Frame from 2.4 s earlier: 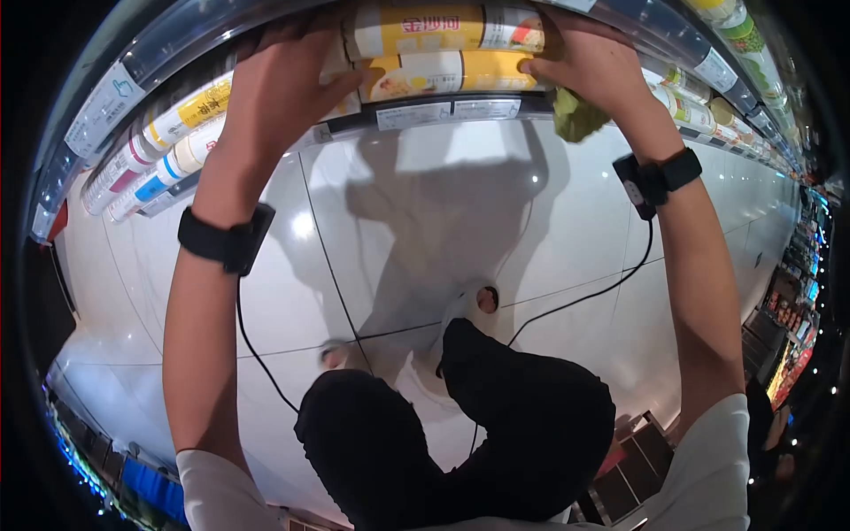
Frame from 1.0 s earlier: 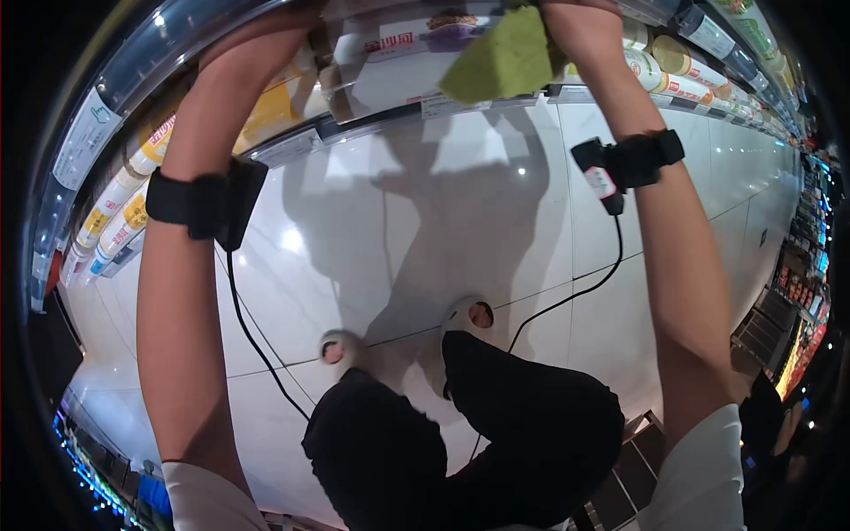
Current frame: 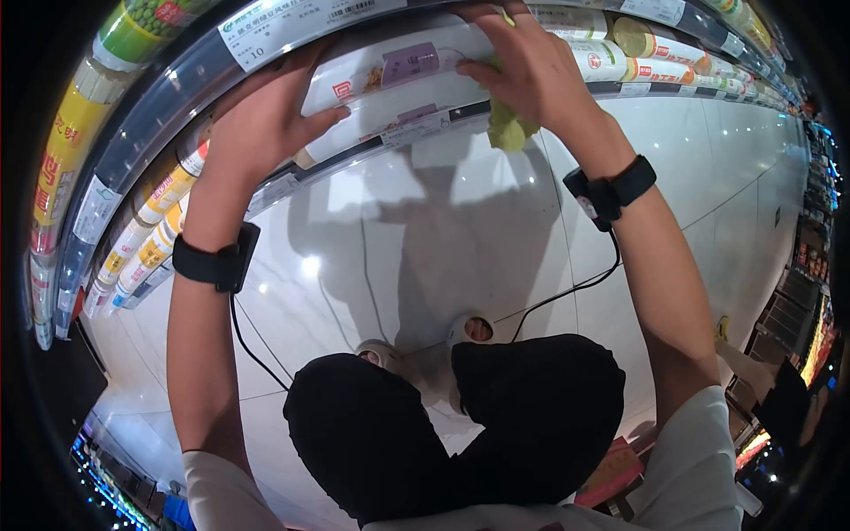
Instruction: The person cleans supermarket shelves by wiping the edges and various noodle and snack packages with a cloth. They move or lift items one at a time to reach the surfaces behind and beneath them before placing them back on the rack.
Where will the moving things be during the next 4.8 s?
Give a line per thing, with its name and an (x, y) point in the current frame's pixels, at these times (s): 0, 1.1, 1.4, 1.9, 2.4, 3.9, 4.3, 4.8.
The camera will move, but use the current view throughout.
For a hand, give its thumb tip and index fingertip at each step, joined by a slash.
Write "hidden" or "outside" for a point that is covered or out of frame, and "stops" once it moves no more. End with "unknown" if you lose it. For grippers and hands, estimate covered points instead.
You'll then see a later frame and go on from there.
green cleaning cloth: (509, 119) (579, 138) (583, 113) (596, 123) (583, 118) (533, 49) (532, 47) (541, 68)
white noodle roll with purple label: (385, 72) (383, 65) (383, 65) (383, 65) (383, 65) hidden hidden (459, 37)
white noodle roll with lime-green label: (564, 21) (564, 21) (564, 21) (564, 21) (564, 21) hidden hidden (527, 25)
right hand: (479, 71)/(472, 14) (557, 81)/(561, 47) (570, 58)/(574, 32) (585, 72)/(583, 50) (582, 63)/(581, 46) outside outside outside

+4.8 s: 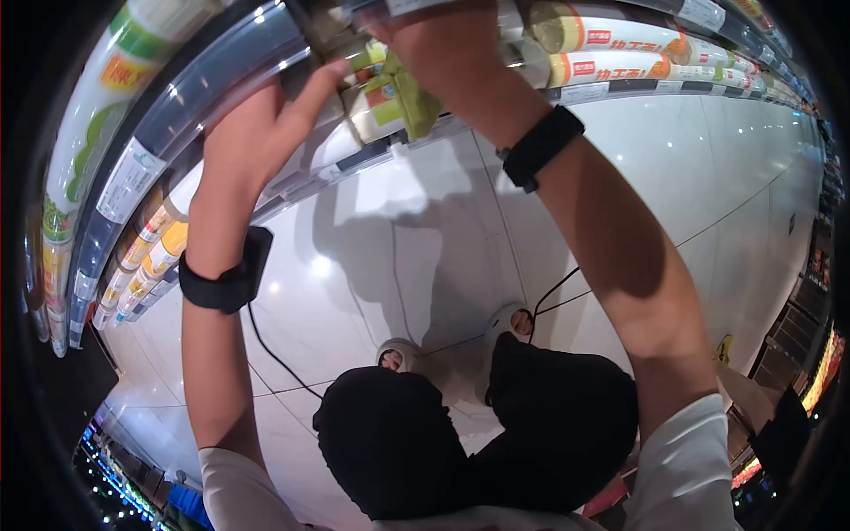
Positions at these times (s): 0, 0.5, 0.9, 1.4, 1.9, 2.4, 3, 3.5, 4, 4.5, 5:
green cleaning cloth: (414, 100) (483, 90) (529, 102) (537, 95) (534, 102) (537, 107) (561, 112) (530, 128) (523, 135) (685, 163) (682, 101)
white noodle roll with lime-green label: (405, 46) (415, 44) (434, 48) (416, 38) (438, 56) (434, 51) (438, 49) (420, 50) (436, 46) (559, 30) (559, 30)
left hand: (326, 85)/(288, 95) (344, 84)/(322, 16) (346, 117)/(347, 38) (359, 87)/(320, 22) (347, 113)/(357, 42) (363, 97)/(341, 25) (367, 113)/(356, 38) (356, 109)/(327, 48) (350, 101)/(334, 49) (521, 101)/(531, 35) (592, 61)/(563, 6)
right hand: (377, 17)/outside (491, 30)/(502, 19) (516, 37)/(522, 22) (511, 16)/(518, 6) (524, 63)/(530, 22) (522, 59)/(527, 20) (484, 43)/outside (466, 64)/(474, 30) (480, 63)/(483, 26) (691, 97)/(700, 79) (666, 55)/(666, 39)

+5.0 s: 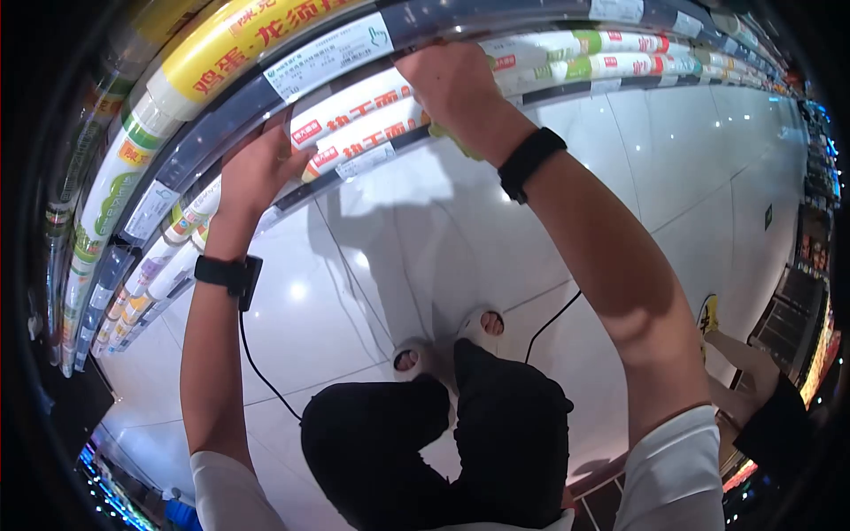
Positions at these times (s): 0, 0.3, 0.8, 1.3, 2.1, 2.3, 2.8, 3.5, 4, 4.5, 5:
green cleaning cloth: (454, 138) (472, 135) (500, 143) (601, 104) (599, 106) (636, 128) (660, 78) (659, 70) (737, 90) (717, 58) (741, 74)
brown and white buckwheat noodle roll: hidden hidden hidden hidden hidden hidden hidden outside outside outside (701, 3)
left hand: (312, 155)/(290, 107) (307, 154)/(293, 127) (307, 151)/(293, 112) (488, 82)/(495, 34) (476, 75)/(488, 38) (463, 77)/(482, 37) (618, 36)/(593, 17) (598, 28)/(586, 12) (711, 67)/(703, 42) outside (707, 8)/outside
right hand: (423, 90)/(415, 72) (418, 80)/(399, 53) (464, 71)/(448, 48) (576, 65)/(573, 30) (574, 61)/(575, 32) (622, 82)/(620, 56) (668, 42)/(669, 35) (669, 35)/(664, 32) (733, 47)/(731, 41) (708, 16)/(711, 9) (731, 29)/(731, 13)

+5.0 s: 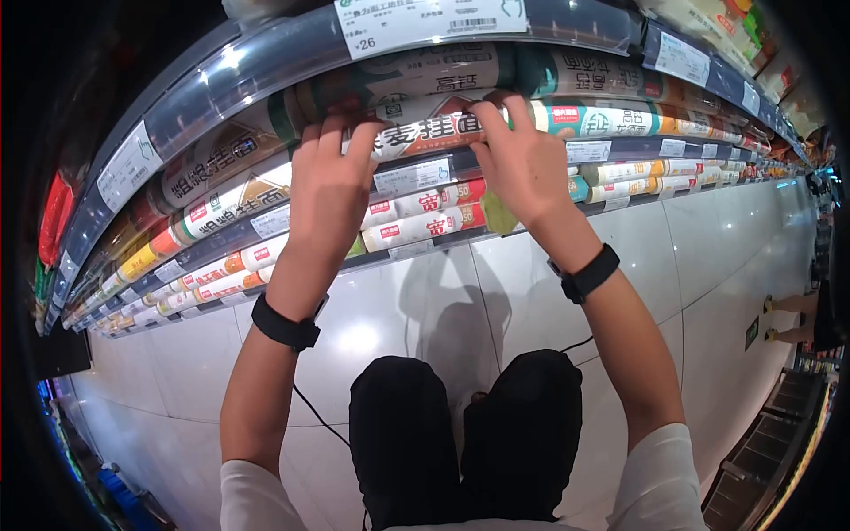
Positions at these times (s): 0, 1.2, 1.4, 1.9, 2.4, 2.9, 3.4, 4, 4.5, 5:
green cleaning cloth: (498, 212) (504, 152) (499, 154) (494, 154) (496, 212) (548, 207) (656, 157) (676, 185) (672, 235) (662, 163)
brown and white buckwheat noodle roll: (414, 133) (416, 137) (416, 137) (416, 137) (425, 133) (457, 128) (491, 114) stops
teal and white noodle roll: (584, 73) (584, 73) (584, 73) (584, 73) (584, 73) (584, 73) (605, 91) (665, 146) (677, 138) (615, 93)
left hand: (365, 158)/(376, 121) (381, 120)/(369, 94) (379, 109)/(371, 80) (374, 106)/(364, 81) (387, 159)/(398, 122) (421, 162)/(432, 126) (558, 103)/(533, 59) (616, 172)/(622, 120) (630, 178)/(657, 121) (585, 114)/(553, 72)
right hand: (487, 139)/(473, 111) (449, 102)/(451, 81) (447, 101)/(446, 66) (452, 100)/(450, 58) (482, 147)/(471, 114) (553, 146)/(548, 109) (631, 107)/(637, 95) (662, 152)/(679, 116) (678, 159)/(658, 155) (639, 112)/(646, 100)

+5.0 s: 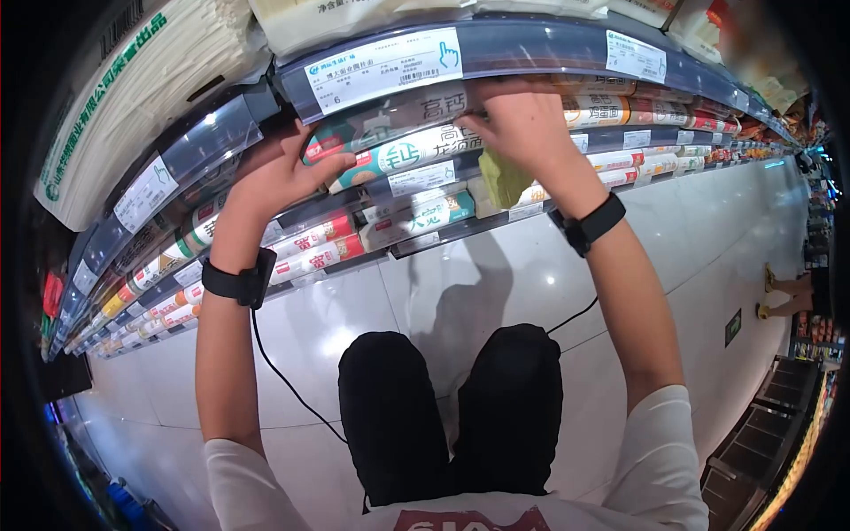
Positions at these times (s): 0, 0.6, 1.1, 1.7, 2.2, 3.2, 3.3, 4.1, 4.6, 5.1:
green cleaning cloth: (505, 178) (507, 176) (482, 138) (451, 96) (342, 130) (486, 132) (417, 157) (597, 146) (535, 126) (588, 113)
teal and white noodle roll: (405, 117) (394, 121) (398, 121) (400, 110) (409, 105) (412, 102) (412, 103) (409, 101) (397, 103) (375, 108)
left hand: (351, 162)/(329, 122) (325, 158)/(311, 140) (329, 157)/(305, 138) (324, 151)/(292, 116) (322, 158)/(289, 117) (315, 155)/(299, 110) (315, 157)/(298, 113) (316, 161)/(289, 118) (310, 157)/(279, 124) (303, 160)/(269, 126)
right hand: (462, 123)/(478, 104) (462, 105)/(464, 71) (498, 71)/(505, 53) (472, 105)/(474, 88) (388, 139)/(365, 122) (487, 162)/(482, 142) (417, 181)/(413, 165) (608, 167)/(619, 139) (521, 142)/(529, 116) (577, 136)/(579, 109)

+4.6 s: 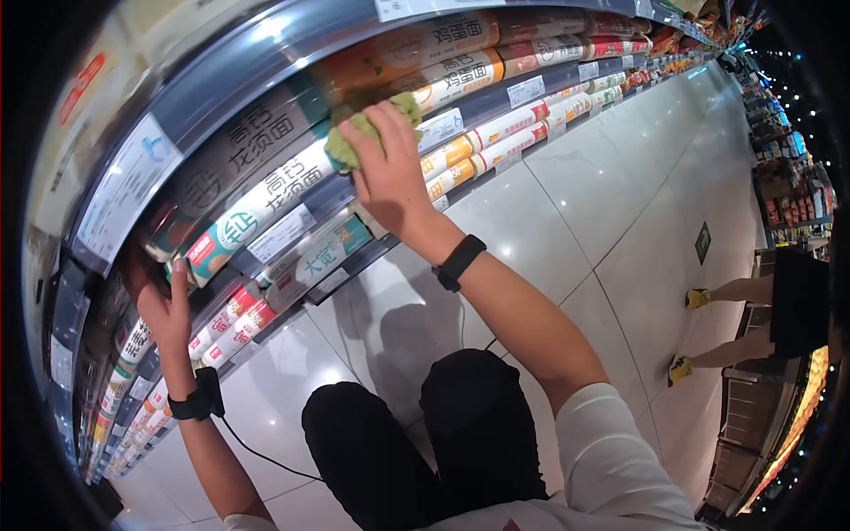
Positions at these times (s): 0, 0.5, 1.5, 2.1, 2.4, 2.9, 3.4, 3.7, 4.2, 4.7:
green cleaning cloth: (372, 129) (441, 85) (500, 31) (415, 102) (487, 149) (386, 204) (407, 181) (346, 239) (344, 249) (343, 259)
teal and white noodle roll: (236, 162) (221, 176) (226, 177) (226, 171) (221, 167) (212, 162) (223, 161) (220, 162) (201, 172) hidden
left hand: (171, 259)/(136, 237) (169, 262)/(131, 242) (175, 262)/(133, 240) (174, 261)/(133, 238) (171, 260)/(135, 239) (167, 262)/(133, 243) (170, 259)/(133, 238) (171, 260)/(133, 239) (306, 328)/(307, 316) (296, 301)/(292, 272)
right hand: (364, 154)/(359, 121) (437, 116)/(424, 84) (505, 17)/(509, 4) (427, 129)/(398, 98) (487, 166)/(493, 138) (395, 230)/(381, 199) (411, 200)/(405, 183) (359, 258)/(347, 252) (428, 149)/(430, 129) (357, 277)/(346, 275)

